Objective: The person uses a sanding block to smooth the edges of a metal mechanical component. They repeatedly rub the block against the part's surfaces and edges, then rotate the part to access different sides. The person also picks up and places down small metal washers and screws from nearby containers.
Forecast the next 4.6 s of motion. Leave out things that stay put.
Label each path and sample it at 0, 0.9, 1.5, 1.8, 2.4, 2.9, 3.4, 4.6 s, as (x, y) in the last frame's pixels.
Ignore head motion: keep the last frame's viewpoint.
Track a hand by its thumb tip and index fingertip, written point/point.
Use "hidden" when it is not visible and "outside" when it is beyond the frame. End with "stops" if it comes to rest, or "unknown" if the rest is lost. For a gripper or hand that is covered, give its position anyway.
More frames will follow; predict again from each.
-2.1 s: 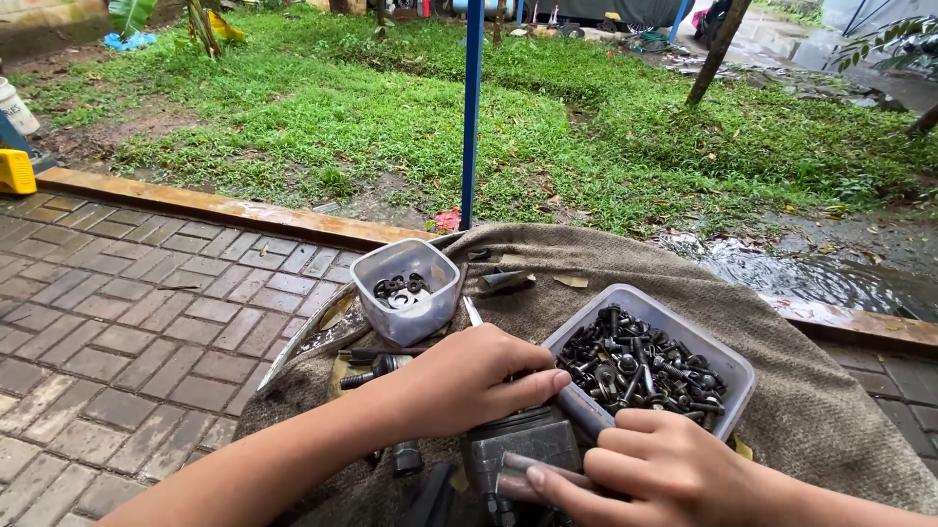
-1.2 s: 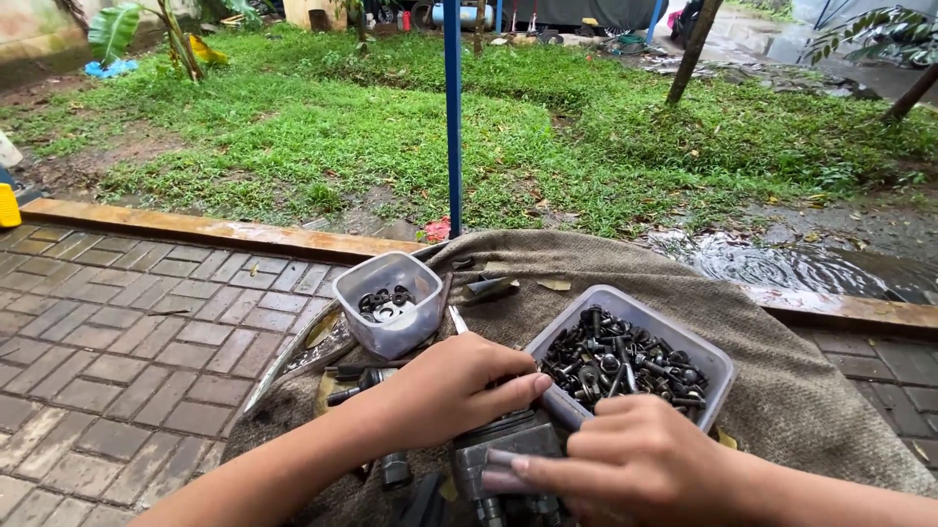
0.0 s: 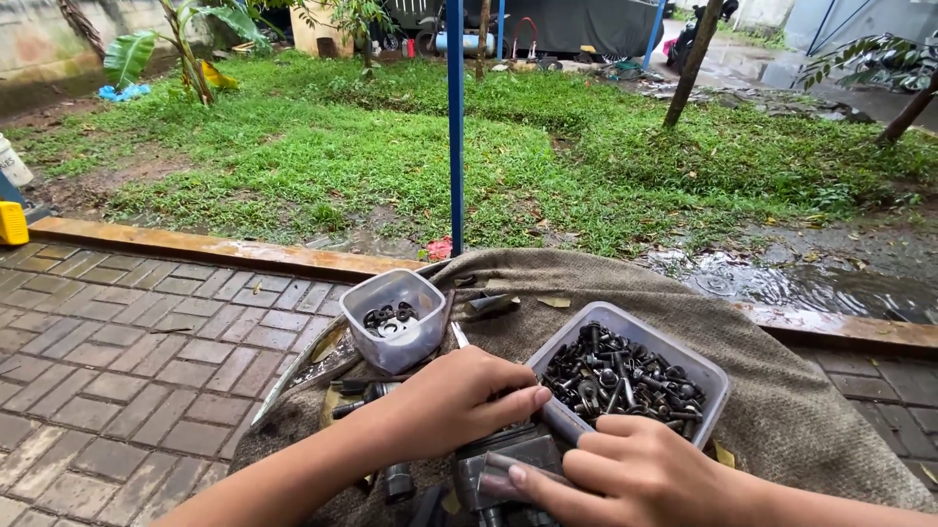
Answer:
dark metal pump head with shaft: (506, 460) (506, 419) (496, 465) (499, 466) (478, 452) (487, 473) (489, 470) (509, 502)
folded gray sandpaper strip: (503, 477) (502, 454) (502, 439) (513, 436) (493, 441) (516, 461) (521, 463) (565, 481)
left hand: (546, 400)/(505, 414) (531, 380)/(510, 418) (541, 382)/(490, 402) (532, 373)/(504, 398) (517, 356)/(473, 396) (533, 374)/(483, 414) (538, 373)/(492, 411) (552, 384)/(494, 423)
right hand: (549, 493)/(521, 467) (542, 484)/(501, 435) (555, 481)/(506, 439) (573, 447)/(517, 436) (489, 449)/(497, 427) (512, 476)/(514, 444) (514, 473)/(517, 449) (556, 493)/(553, 474)

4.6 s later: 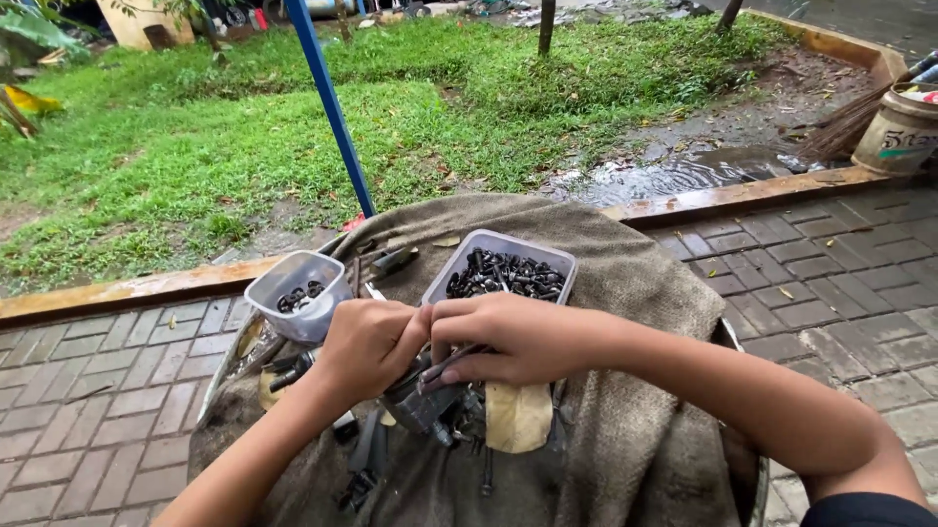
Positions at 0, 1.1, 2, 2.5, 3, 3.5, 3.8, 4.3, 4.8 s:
dark metal pump head with shaft: (421, 401) (600, 363) (633, 355) (632, 351) (632, 352) (627, 351) (630, 352) (631, 349) (636, 347)
folded gray sandpaper strip: (444, 367) hidden (663, 322) (651, 336) (675, 336) (674, 335) (659, 351) (657, 347) (657, 343)
left hand: (429, 308)/(398, 352) (572, 292)/(587, 302) (617, 289)/(648, 318) (616, 291)/(663, 319) (621, 298)/(670, 316) (622, 305)/(670, 316) (622, 304)/(671, 317) (621, 305)/(669, 314) (624, 290)/(670, 315)
right hand: (437, 377)/(438, 367) (625, 334)/(592, 313) (646, 321)/(648, 309) (657, 343)/(653, 333) (686, 351)/(680, 343) (687, 354)/(686, 352) (679, 360)/(676, 360) (683, 362)/(674, 355) (669, 369)/(665, 350)

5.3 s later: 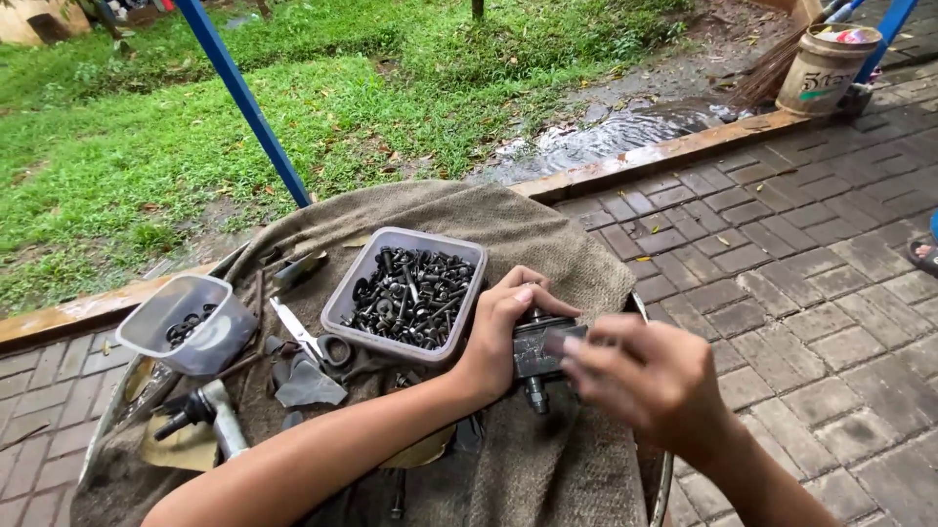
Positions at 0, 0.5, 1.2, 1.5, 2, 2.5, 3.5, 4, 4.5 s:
dark metal pump head with shaft: (541, 353) (549, 369) outside outside (291, 510) outside (275, 483) (264, 470) (295, 472)
folded gray sandpaper strip: (561, 343) (571, 343) (276, 501) (299, 491) (278, 510) outside (348, 404) (315, 460) (314, 459)
left hand: (520, 292)/(572, 311) (499, 312)/(533, 320) (209, 443)/(249, 470) (229, 443)/(287, 463) (239, 441)/(290, 463) (237, 465)/(238, 501) (275, 393)/(317, 414) (227, 324)/(255, 332) (358, 389)/(362, 410)
right hand: (564, 374)/(565, 353) (584, 397)/(582, 350) (311, 520)/(260, 504) (335, 512)/(285, 494) (332, 496)/(284, 508) outside/(305, 507) (352, 421)/(346, 385) (325, 453)/(323, 455) (326, 466)/(335, 459)

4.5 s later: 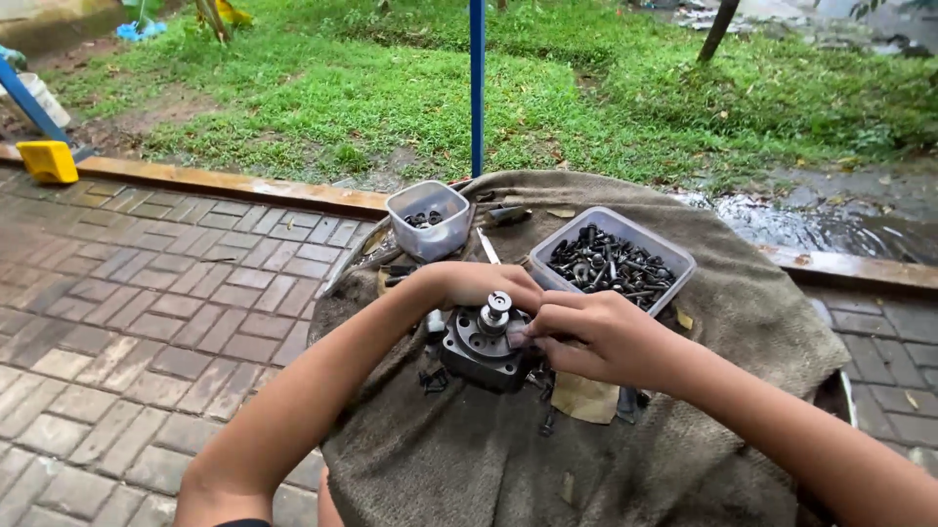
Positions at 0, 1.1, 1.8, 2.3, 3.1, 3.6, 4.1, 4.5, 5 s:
folded gray sandpaper strip: (522, 337) (520, 316) (517, 322) (516, 325) (519, 303) (520, 309) (520, 309) (515, 315) (534, 330)
left hand: (554, 309)/(544, 329) (552, 254)/(536, 323) (551, 250)/(531, 321) (552, 255)/(525, 324) (549, 262)/(509, 276) (551, 255)/(527, 285) (548, 262)/(503, 280) stops
right hand: (529, 346)/(536, 345) (531, 330)/(529, 331) (535, 329)/(518, 321) (532, 330)/(513, 322) (534, 323)/(517, 309) (534, 323)/(512, 309) (535, 327)/(520, 314) (530, 335)/(509, 300) (536, 350)/(507, 310)

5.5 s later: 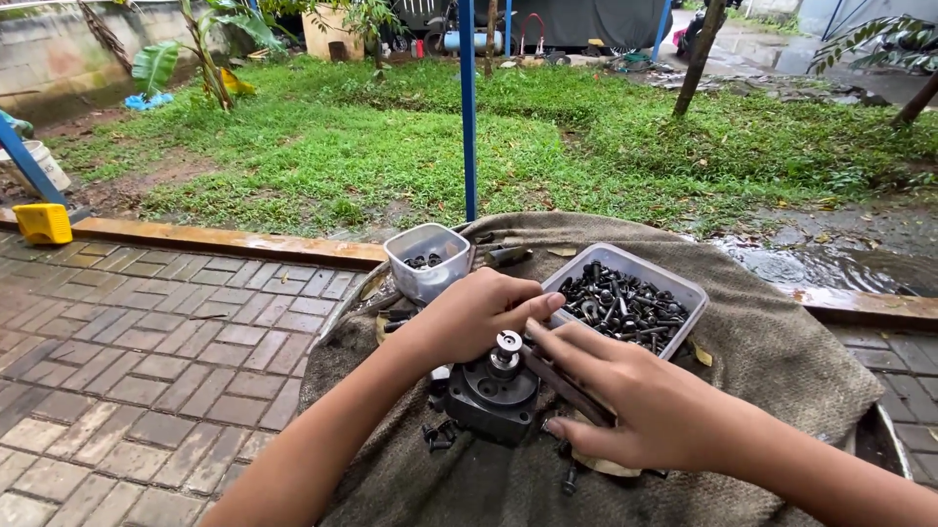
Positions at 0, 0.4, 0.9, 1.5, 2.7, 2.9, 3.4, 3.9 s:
folded gray sandpaper strip: (569, 389) (558, 402) (541, 436) (549, 423) (567, 363) (560, 387) (576, 346) (573, 359)
left hand: (560, 303)/(516, 325) (551, 293)/(542, 325) (549, 291)/(550, 327) (553, 296)/(548, 330) (525, 293)/(565, 328) (531, 322)/(567, 337) (534, 321)/(578, 320) (532, 316)/(578, 311)
right hand: (554, 427)/(521, 334) (595, 411)/(536, 377) (548, 460)/(530, 407) (566, 470)/(540, 437) (603, 378)/(577, 386) (592, 389)/(580, 400) (595, 358)/(573, 368) (578, 376)/(558, 372)

